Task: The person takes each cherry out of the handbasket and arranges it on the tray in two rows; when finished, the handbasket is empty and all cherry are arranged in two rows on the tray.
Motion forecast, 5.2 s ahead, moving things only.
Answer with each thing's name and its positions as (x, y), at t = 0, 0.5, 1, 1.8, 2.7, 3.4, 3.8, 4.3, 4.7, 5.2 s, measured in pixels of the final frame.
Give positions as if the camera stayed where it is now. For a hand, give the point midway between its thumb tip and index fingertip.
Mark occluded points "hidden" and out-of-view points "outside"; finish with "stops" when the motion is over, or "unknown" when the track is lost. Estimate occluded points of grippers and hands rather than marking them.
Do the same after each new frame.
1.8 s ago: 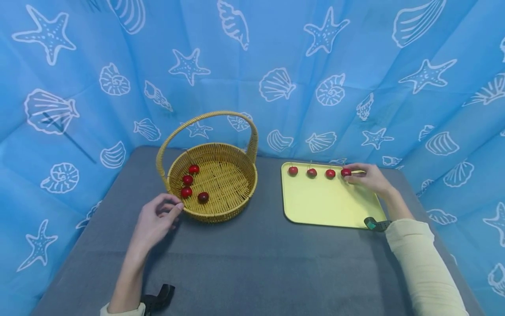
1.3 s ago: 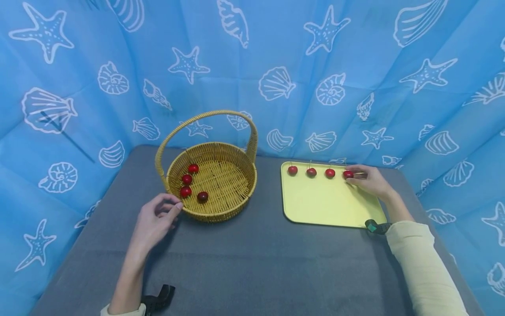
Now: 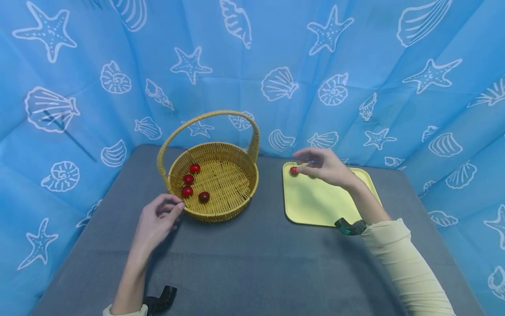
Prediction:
dark red cherry: (204, 197) (204, 197) (204, 197) (204, 197) (203, 195) (206, 184) (221, 173) (255, 174) (286, 177) (297, 189)
right hand: (301, 164) (257, 170) (220, 169) (200, 172) (205, 196) (210, 183) (224, 174) (259, 176) (291, 180) (300, 192)

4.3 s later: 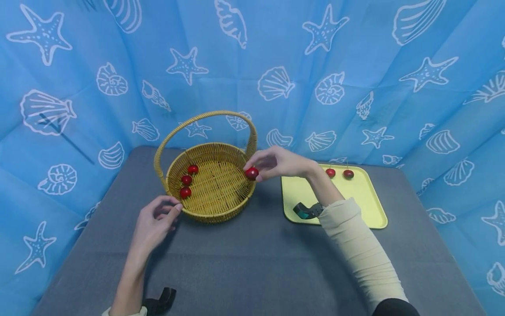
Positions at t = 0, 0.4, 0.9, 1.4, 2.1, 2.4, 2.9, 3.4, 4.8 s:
dark red cherry: (252, 174) (283, 177) (294, 188) stops
right hand: (256, 176) (288, 179) (298, 191) (298, 192) (302, 185) (289, 181) (265, 175) (233, 169) (199, 166)

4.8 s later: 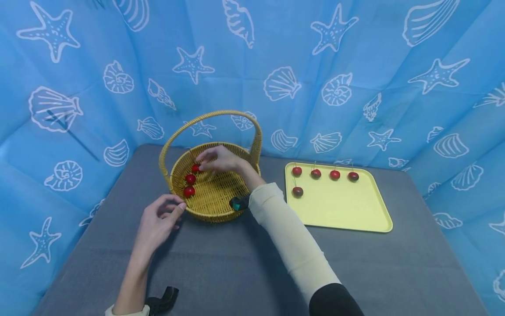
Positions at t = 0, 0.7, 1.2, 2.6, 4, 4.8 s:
red cherry: (196, 169) (197, 170) (200, 175) (234, 162) (318, 189) (316, 190)
right hand: (204, 165) (204, 168) (204, 176) (237, 164) (321, 191) (320, 192)

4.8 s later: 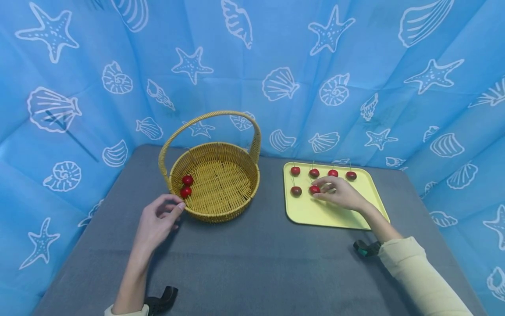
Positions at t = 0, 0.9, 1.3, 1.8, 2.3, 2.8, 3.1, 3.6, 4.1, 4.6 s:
right hand: (318, 191) (295, 180) (267, 179) (236, 178) (209, 173) (196, 167) (195, 168) (192, 175) (192, 183) (196, 176)

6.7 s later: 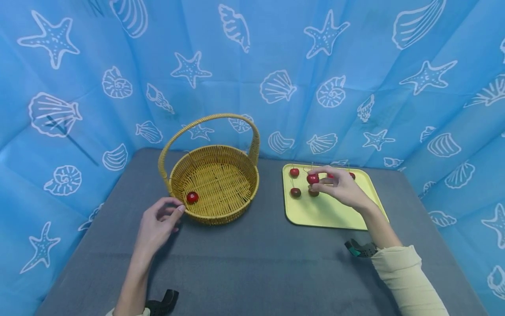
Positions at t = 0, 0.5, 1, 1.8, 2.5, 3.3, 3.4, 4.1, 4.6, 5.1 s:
red cherry: (312, 178) (330, 187) (332, 191) stops
right hand: (315, 181) (333, 189) (335, 193) (338, 188) (305, 181) (254, 181) (248, 181) (211, 181) (198, 176) (195, 180)

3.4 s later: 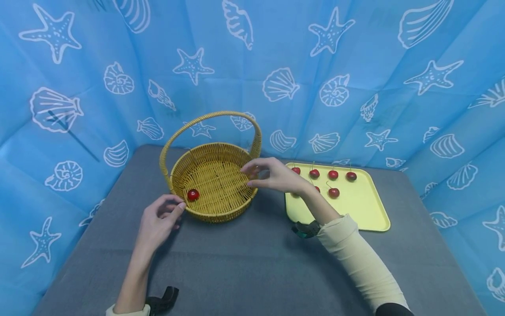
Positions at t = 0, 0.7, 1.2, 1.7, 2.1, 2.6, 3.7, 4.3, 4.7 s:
red cherry: (193, 195) (193, 195) (193, 195) (193, 195) (192, 195) (194, 191) (239, 175) (291, 167) (316, 172)
right hand: (249, 180) (213, 179) (200, 174) (196, 178) (197, 192) (198, 193) (241, 177) (295, 172) (322, 172)

